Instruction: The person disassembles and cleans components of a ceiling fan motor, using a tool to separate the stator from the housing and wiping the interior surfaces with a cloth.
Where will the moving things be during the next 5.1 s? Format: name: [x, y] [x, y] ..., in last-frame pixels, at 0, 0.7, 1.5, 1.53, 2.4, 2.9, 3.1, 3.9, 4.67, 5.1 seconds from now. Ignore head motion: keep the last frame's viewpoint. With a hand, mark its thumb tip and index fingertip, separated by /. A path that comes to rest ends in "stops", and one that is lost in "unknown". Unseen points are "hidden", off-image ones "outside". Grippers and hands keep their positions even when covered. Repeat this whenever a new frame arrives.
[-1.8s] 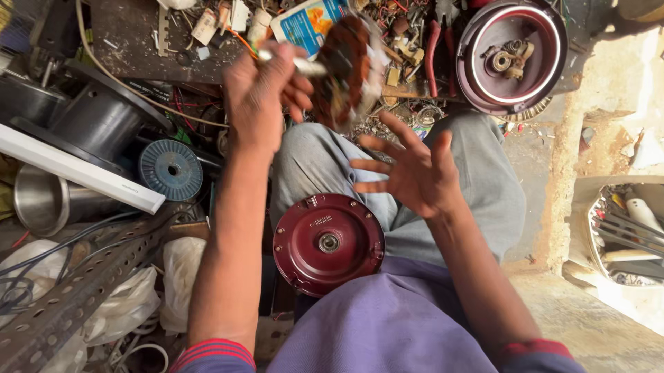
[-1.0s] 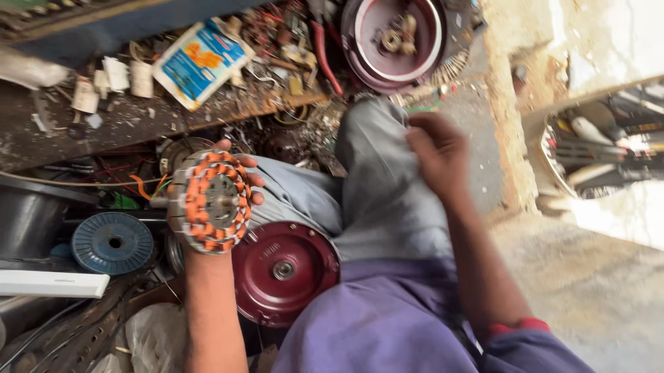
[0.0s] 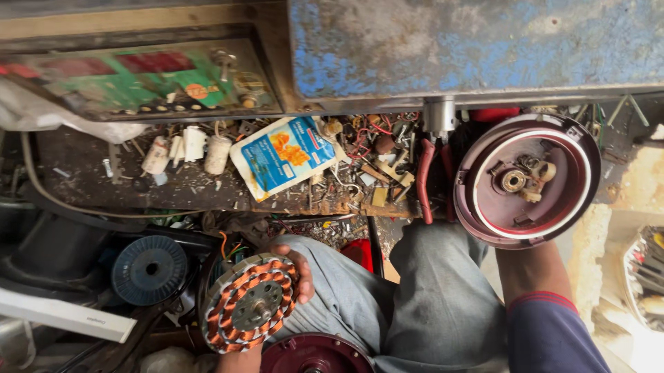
copper-wound fan stator with shaft: [251, 303] [260, 306] outside outside outside outside outside outside outside outside
orange and yellow hacksaw blade: hidden [497, 260] outside outside outside outside outside outside outside outside
left hand: [246, 269]/[285, 249] [261, 263]/[293, 262] outside outside outside outside outside outside outside outside
right hand: [502, 150]/[500, 137] [532, 313]/[518, 304] outside outside outside outside outside outside outside outside

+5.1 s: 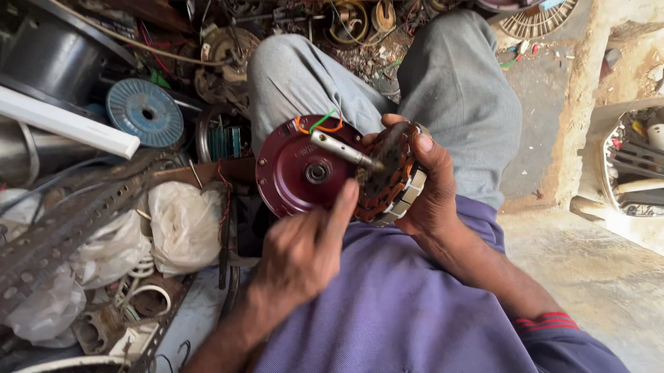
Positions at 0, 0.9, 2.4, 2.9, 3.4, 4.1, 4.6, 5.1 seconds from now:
copper-wound fan stator with shaft: [391, 174] [415, 177] [398, 167] [396, 172] [403, 165] [400, 163] [402, 169] [410, 158]
orange and yellow hacksaw blade: [358, 186] [344, 169] [371, 158] [370, 171] [386, 173] [376, 163] [365, 162] [398, 183]
left hand: [331, 216]/[345, 185] [326, 228]/[309, 204] [336, 204]/[356, 167] [335, 214]/[352, 181] [355, 216]/[371, 186] [360, 207]/[370, 172] [339, 209]/[335, 173] [359, 210]/[379, 180]
right hand: [426, 141]/[388, 119] [473, 139]/[416, 107] [445, 140]/[404, 115] [438, 136]/[388, 123] [428, 141]/[402, 108] [439, 135]/[407, 106] [443, 127]/[387, 124] [445, 146]/[416, 103]

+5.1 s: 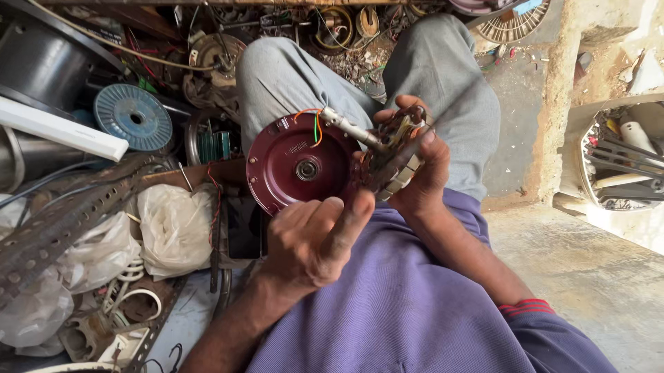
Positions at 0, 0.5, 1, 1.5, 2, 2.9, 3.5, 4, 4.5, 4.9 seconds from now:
copper-wound fan stator with shaft: [397, 153] [400, 154] [427, 157] [407, 155] [409, 151] [409, 154] [400, 182] [413, 162] [413, 157] [407, 163]
orange and yellow hacksaw blade: [386, 174] [399, 153] [343, 135] [377, 182] [407, 160] [393, 161] [374, 150] [387, 171] [389, 166] [397, 140]
left hand: [350, 202]/[368, 171] [346, 194]/[360, 174] [331, 201]/[322, 162] [347, 202]/[363, 172] [359, 194]/[381, 166] [359, 188]/[383, 150] [348, 200]/[343, 155] [358, 203]/[374, 166] [357, 197]/[379, 158] [346, 191]/[363, 143]
right hand: [431, 140]/[402, 101] [436, 138]/[407, 105] [481, 142]/[438, 95] [448, 126]/[410, 107] [444, 125]/[412, 105] [448, 121]/[417, 99] [433, 136]/[387, 132] [417, 156]/[428, 104] [424, 146]/[432, 101] [429, 143]/[430, 106]

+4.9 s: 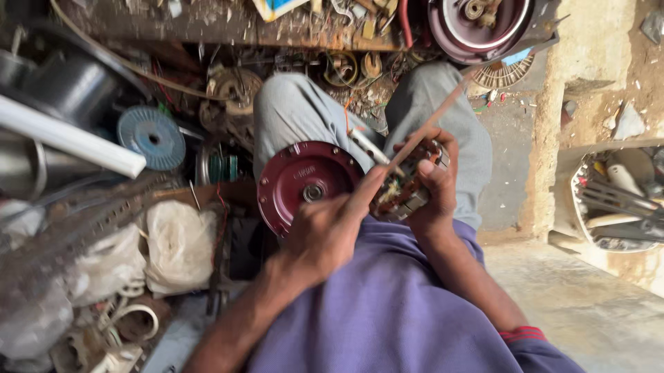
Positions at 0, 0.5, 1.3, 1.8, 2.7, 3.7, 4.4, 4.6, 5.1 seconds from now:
copper-wound fan stator with shaft: [409, 179] [397, 183] [400, 173] [395, 169] [394, 180] [407, 171] [390, 174] [393, 178] [392, 172]
orange and yellow hacksaw blade: [399, 157] [377, 160] [378, 164] [375, 152] [368, 163] [378, 174] [361, 199] [358, 183] [370, 192]
left hand: [351, 203]/[368, 159] [339, 212]/[347, 173] [352, 212]/[364, 178] [343, 206]/[364, 165] [334, 209]/[340, 177] [349, 207]/[369, 171] [337, 213]/[349, 190] [334, 217]/[349, 186] [344, 212]/[356, 181]
right hand: [429, 161]/[430, 127] [436, 149]/[390, 144] [437, 150]/[404, 124] [431, 146]/[402, 122] [430, 161]/[389, 138] [417, 171]/[421, 116] [416, 166]/[392, 122] [403, 175]/[401, 119] [396, 182]/[407, 122]

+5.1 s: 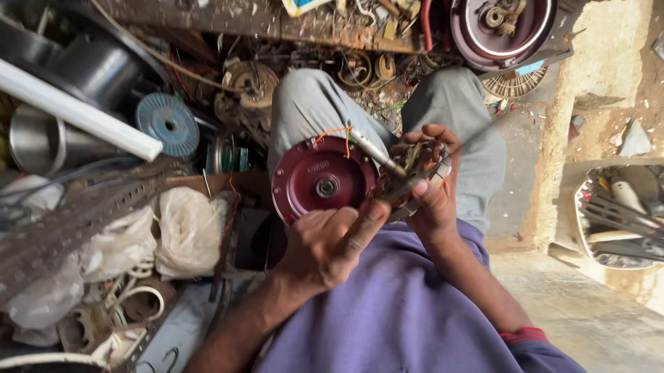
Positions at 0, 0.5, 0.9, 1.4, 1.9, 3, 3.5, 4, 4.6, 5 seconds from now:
copper-wound fan stator with shaft: [414, 178] [431, 184] [433, 184] [408, 158] [380, 217] [404, 193] [405, 196] [399, 192] [394, 195] [385, 198]
orange and yellow hacksaw blade: [397, 194] [181, 88] outside outside hidden hidden hidden hidden hidden hidden
left hand: [363, 214]/[381, 184] [199, 94]/[170, 62] outside [219, 29]/[215, 12] [312, 224]/[323, 208] [316, 196]/[322, 195] [314, 204]/[319, 199] [317, 193]/[322, 188] [320, 192]/[323, 185] [323, 195]/[322, 186]
right hand: [418, 187]/[431, 131] [456, 178]/[448, 139] [457, 173]/[452, 145] [405, 166]/[420, 116] [369, 237]/[365, 164] [408, 188]/[390, 145] [408, 191]/[395, 148] [385, 197]/[390, 144] [377, 205]/[386, 149] [368, 211]/[377, 154]

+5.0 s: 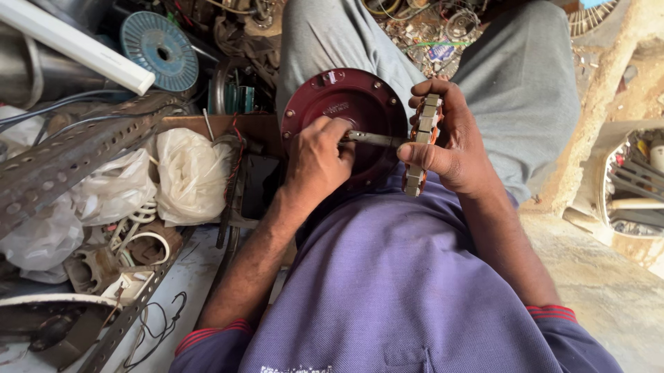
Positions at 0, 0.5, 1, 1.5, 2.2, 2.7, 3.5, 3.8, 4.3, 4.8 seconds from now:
copper-wound fan stator with shaft: [421, 145] [420, 145] [441, 150] [473, 142] [429, 136] [422, 142] [406, 130] [406, 134] [485, 153] [531, 135]
flat maroon fan motor cover: [343, 130] [345, 131] [374, 127] [405, 115] [443, 123] [416, 136] [404, 122] [403, 127] [532, 149] [587, 135]
left hand: [346, 140]/[346, 129] [288, 116]/[276, 104] [310, 103]/[315, 102] [338, 93]/[343, 90] [374, 104]/[371, 93] [349, 110]/[355, 111] [390, 137]/[359, 99] [393, 139]/[355, 100] [221, 98]/[219, 84] [230, 172]/[230, 171]
right hand: [405, 157]/[419, 90] [399, 159]/[415, 92] [414, 165]/[442, 86] [428, 182]/[479, 70] [395, 185]/[406, 72] [472, 143]/[512, 61] [424, 141]/[454, 95] [429, 146]/[447, 100] [543, 143]/[501, 112] [580, 110]/[552, 88]

